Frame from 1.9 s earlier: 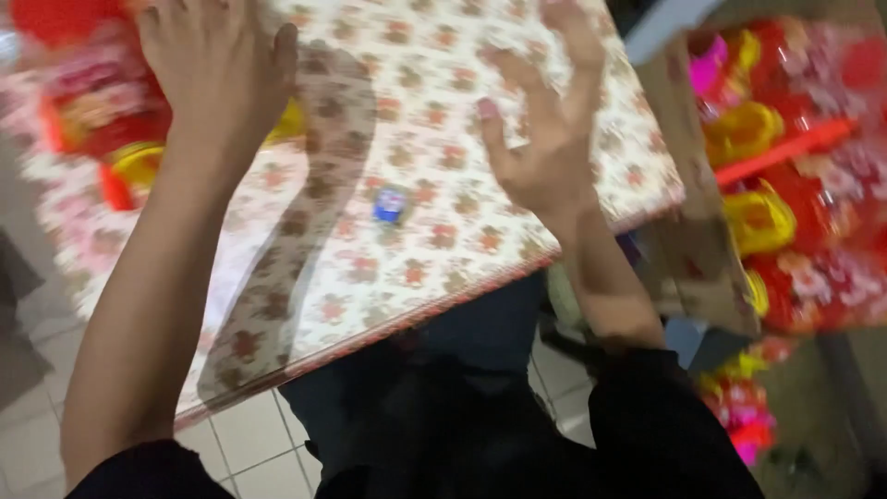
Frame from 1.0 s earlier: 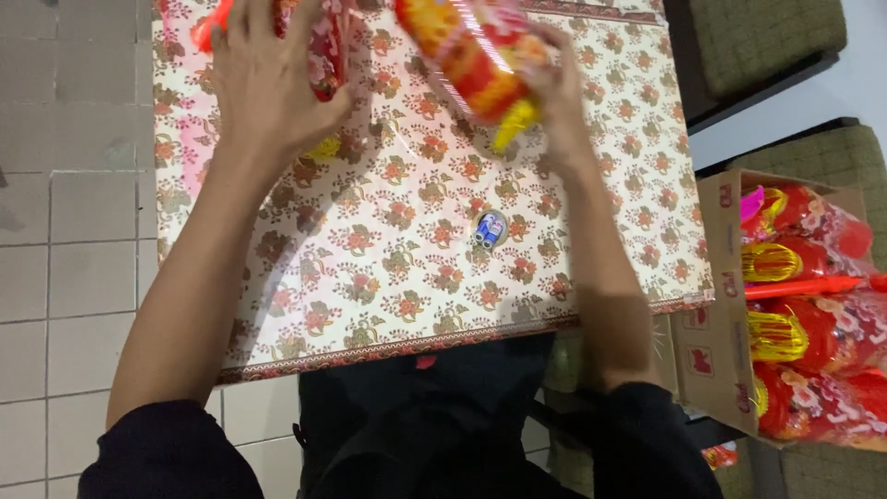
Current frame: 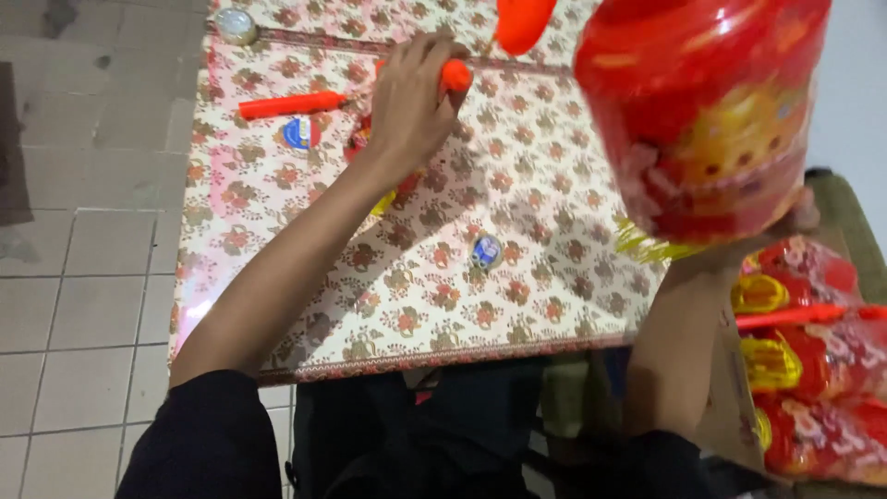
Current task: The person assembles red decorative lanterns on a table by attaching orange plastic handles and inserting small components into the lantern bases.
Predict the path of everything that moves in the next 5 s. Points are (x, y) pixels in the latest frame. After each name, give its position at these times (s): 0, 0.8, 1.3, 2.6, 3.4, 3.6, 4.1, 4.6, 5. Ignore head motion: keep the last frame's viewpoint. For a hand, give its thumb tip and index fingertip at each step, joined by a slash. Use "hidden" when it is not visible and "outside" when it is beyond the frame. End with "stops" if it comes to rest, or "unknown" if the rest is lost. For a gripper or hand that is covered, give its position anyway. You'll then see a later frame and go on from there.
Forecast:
red lantern with gold tassel: (700, 118) (548, 157) (550, 141) stops
orange plastic handle tube: (441, 75) (424, 184) (446, 210) (444, 214) (449, 209) (450, 211) (452, 215) (444, 193) (453, 210)
small orange handle cap: hidden (453, 169) hidden (483, 213) (493, 205) (488, 206) (484, 211) (493, 186) (477, 195)
left hand: (458, 81)/(464, 56) (425, 209)/(424, 180) (441, 220)/(441, 200) (445, 224)/(441, 200) (447, 218)/(442, 208) (445, 203)/(432, 206) (447, 200)/(445, 222) (443, 195)/(455, 190) (449, 213)/(471, 203)
right hand: (734, 169)/(735, 85) (585, 194)/(594, 128) (461, 212)/(454, 190) (468, 228)/(471, 203) (477, 222)/(478, 197) (468, 218)/(474, 194) (468, 218)/(476, 202) (486, 188)/(484, 179) (476, 200)/(471, 192)

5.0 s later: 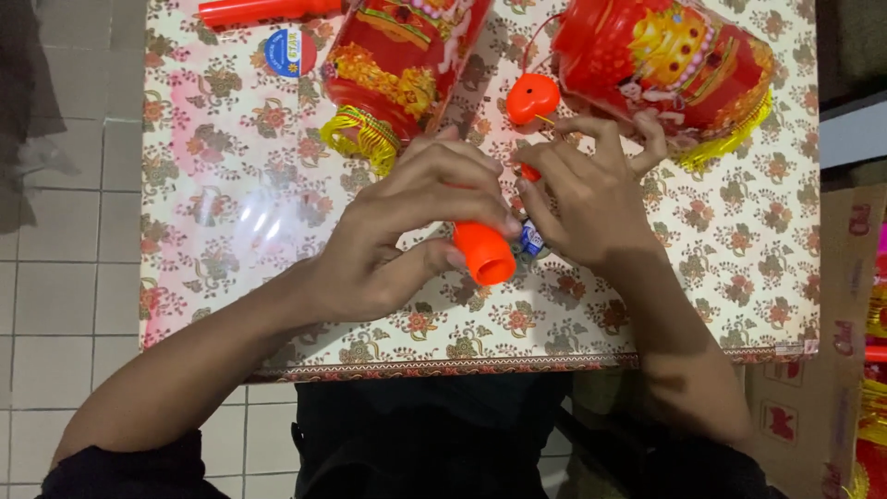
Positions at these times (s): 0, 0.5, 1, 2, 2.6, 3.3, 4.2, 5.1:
orange plastic handle tube: (478, 247) (469, 222) (476, 225) (477, 214) (483, 222) (459, 186) (459, 193) (469, 191)
small orange handle cap: (528, 171) hidden hidden hidden (521, 202) stops
blue and white battery: (528, 238) hidden hidden (525, 198) (542, 216) hidden hidden hidden
blue and white battery: (535, 241) (535, 241) (535, 241) (535, 241) (535, 241) hidden (538, 202) (492, 190)
left hand: (469, 257)/(510, 231) (468, 221)/(485, 202) (469, 255)/(494, 204) (485, 228)/(486, 203) (487, 242)/(495, 212) (462, 199)/(483, 200) (490, 205)/(486, 205) (489, 211)/(501, 175)
right hand: (526, 176)/(520, 163) (508, 199)/(513, 174) (523, 181)/(515, 174) (522, 204)/(511, 189) (550, 221)/(550, 227) (515, 225)/(498, 193) (539, 198)/(541, 187) (540, 196)/(523, 190)

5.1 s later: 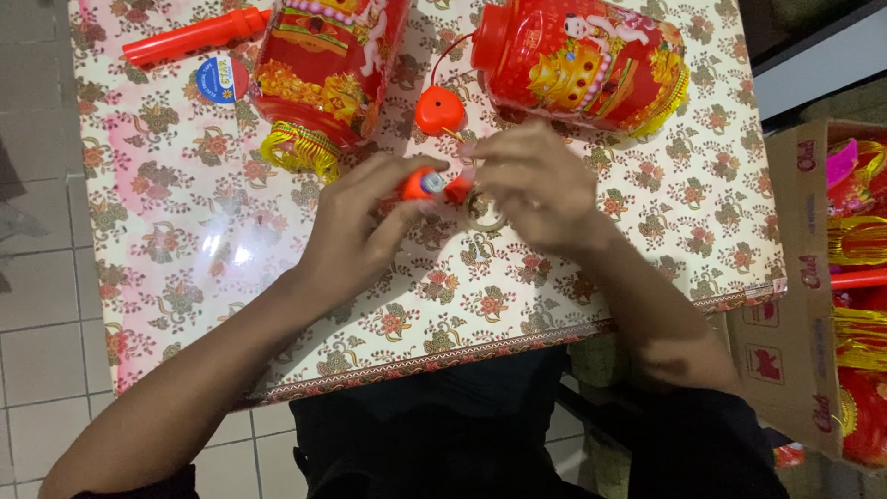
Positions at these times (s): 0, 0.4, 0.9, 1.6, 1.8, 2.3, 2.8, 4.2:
orange plastic handle tube: (413, 187) (385, 208) (408, 204) (412, 209) (415, 214) (417, 202) (412, 200) (416, 207)
small orange handle cap: (457, 190) (454, 197) (471, 180) (454, 200) (447, 207) (460, 195) (477, 195) (471, 203)
left hand: (435, 204)/(442, 168) (417, 207)/(408, 220) (434, 210)/(422, 200) (435, 217)/(428, 197) (432, 219)/(440, 206) (425, 217)/(433, 194) (414, 217)/(403, 193) (433, 227)/(410, 177)
right hand: (485, 181)/(466, 178) (454, 219)/(449, 188) (455, 193)/(457, 161) (451, 210)/(448, 193) (447, 214)/(446, 198) (453, 214)/(455, 182) (468, 206)/(471, 178) (467, 215)/(470, 195)

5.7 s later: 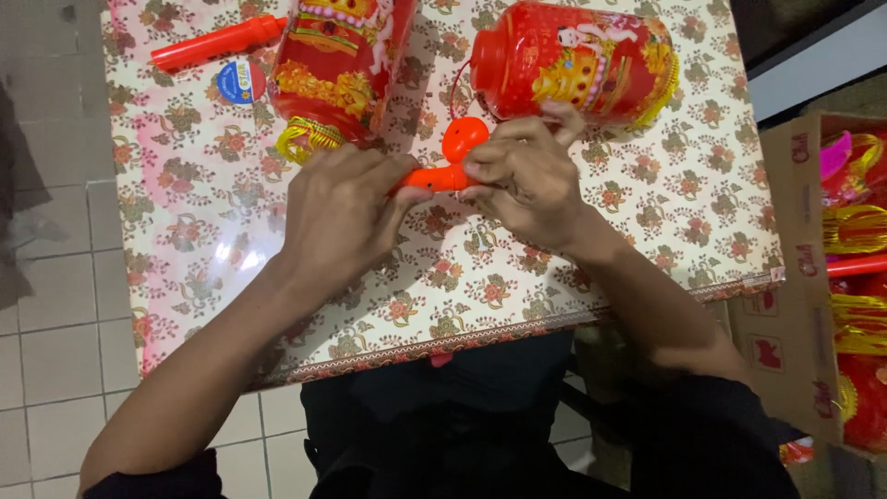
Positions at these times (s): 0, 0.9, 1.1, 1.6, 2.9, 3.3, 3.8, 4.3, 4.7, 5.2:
red lantern with gold tassel: (575, 64) (540, 67) (524, 83) (529, 94) (547, 81) (545, 81) (525, 91) (528, 65) (542, 45) (546, 73)
orange plastic handle tube: (427, 179) (390, 120) (391, 118) (392, 130) (397, 124) (393, 117) (387, 120) (377, 124) (347, 101) (406, 152)
small orange handle cap: (468, 175) (399, 56) (408, 65) (405, 101) (417, 77) (417, 70) (401, 80) (401, 83) (384, 79) (436, 145)
left hand: (428, 191)/(416, 174) (395, 139)/(404, 107) (395, 144)/(404, 111) (384, 147)/(410, 148) (383, 159)/(397, 102) (376, 156)/(398, 109) (377, 149)/(404, 117) (380, 153)/(397, 133) (353, 106)/(348, 85) (394, 152)/(394, 139)
right hand: (457, 187)/(466, 171) (550, 100)/(596, 3) (580, 105)/(562, 37) (579, 155)/(589, 32) (542, 187)/(619, 48) (559, 182)/(615, 47) (554, 173)/(577, 45) (521, 147)/(610, 26) (528, 118)/(574, 11) (520, 125)/(539, 26)

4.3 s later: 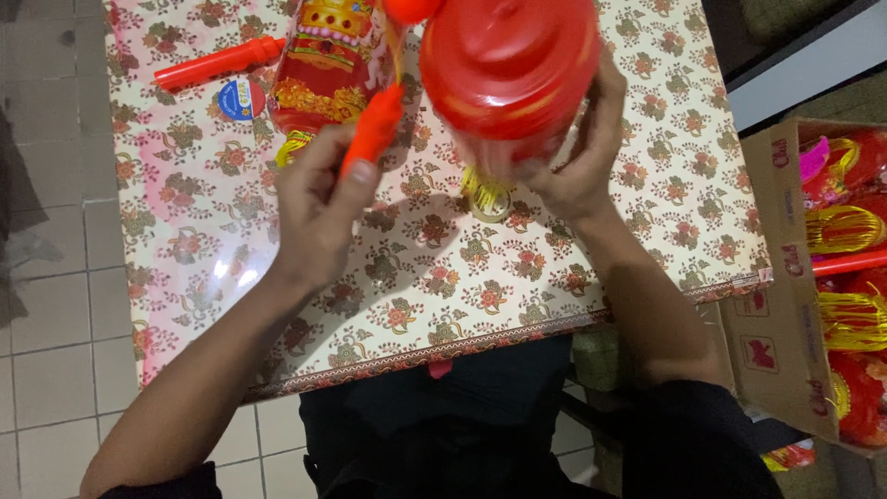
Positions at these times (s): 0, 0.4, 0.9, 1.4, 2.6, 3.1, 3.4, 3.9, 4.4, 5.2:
red lantern with gold tassel: (509, 80) (523, 62) (526, 88) (531, 94) stops
orange plastic handle tube: (369, 139) (340, 118) (397, 165) (422, 202) (419, 208) (430, 207) (434, 206) (427, 247) (413, 206) (407, 202)
small orange handle cap: (391, 100) (375, 96) (426, 157) (461, 196) (469, 200) (469, 205) (470, 203) (469, 196) (459, 222) (459, 222)
blue and white battery: hidden hidden hidden hidden hidden hidden hidden (448, 241) (450, 200) (484, 204)
left hand: (372, 165)/(388, 146) (345, 122)/(340, 103) (385, 165)/(385, 153) (426, 210)/(430, 194) (437, 234)/(419, 193) (441, 216)/(422, 196) (432, 217)/(429, 196) (438, 224)/(436, 249) (447, 212)/(443, 191) (432, 200)/(421, 190)
right hand: (506, 157)/(583, 43) (514, 131)/(551, 30) (505, 137)/(520, 44) (443, 220)/(454, 181) (450, 221)/(461, 184) (451, 222)/(457, 188) (451, 223)/(457, 187) (462, 202)/(461, 180) (450, 210)/(449, 190) (493, 223)/(493, 207)

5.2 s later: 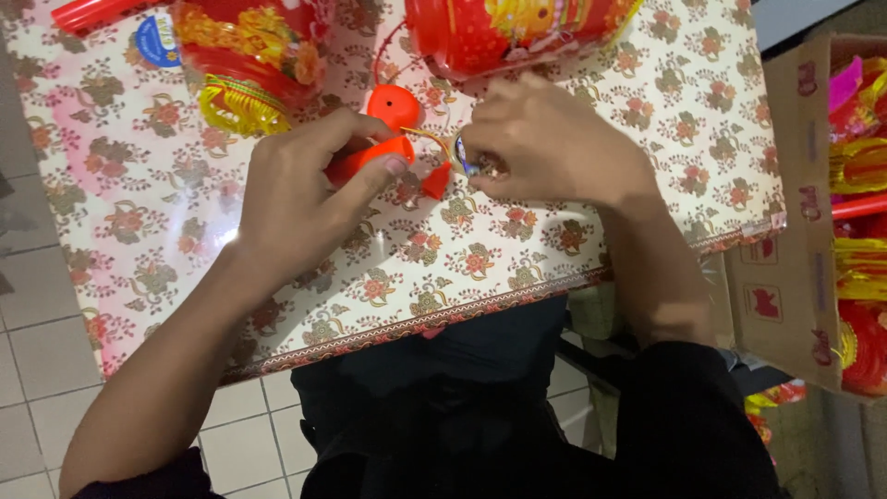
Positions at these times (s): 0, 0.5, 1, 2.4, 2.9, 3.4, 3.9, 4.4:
orange plastic handle tube: (369, 161) (312, 133) (301, 98) (378, 154) (387, 162) (390, 174) (390, 165) (404, 179)
small orange handle cap: (437, 182) (437, 182) (437, 182) (419, 145) (416, 160) (427, 167) (439, 159) (443, 170)
blue and white battery: hidden hidden (471, 82) (467, 150) hidden hidden hidden hidden
left hand: (398, 158)/(386, 145) (401, 119)/(395, 150) (323, 101)/(300, 73) (380, 167)/(376, 125) (407, 176)/(381, 149) (395, 191)/(392, 159) (382, 164)/(389, 146) (398, 184)/(391, 191)
right hand: (477, 179)/(476, 160) (421, 180)/(396, 132) (495, 88)/(490, 68) (424, 162)/(406, 120) (412, 176)/(413, 147) (418, 180)/(419, 157) (429, 174)/(427, 140) (429, 184)/(429, 154)

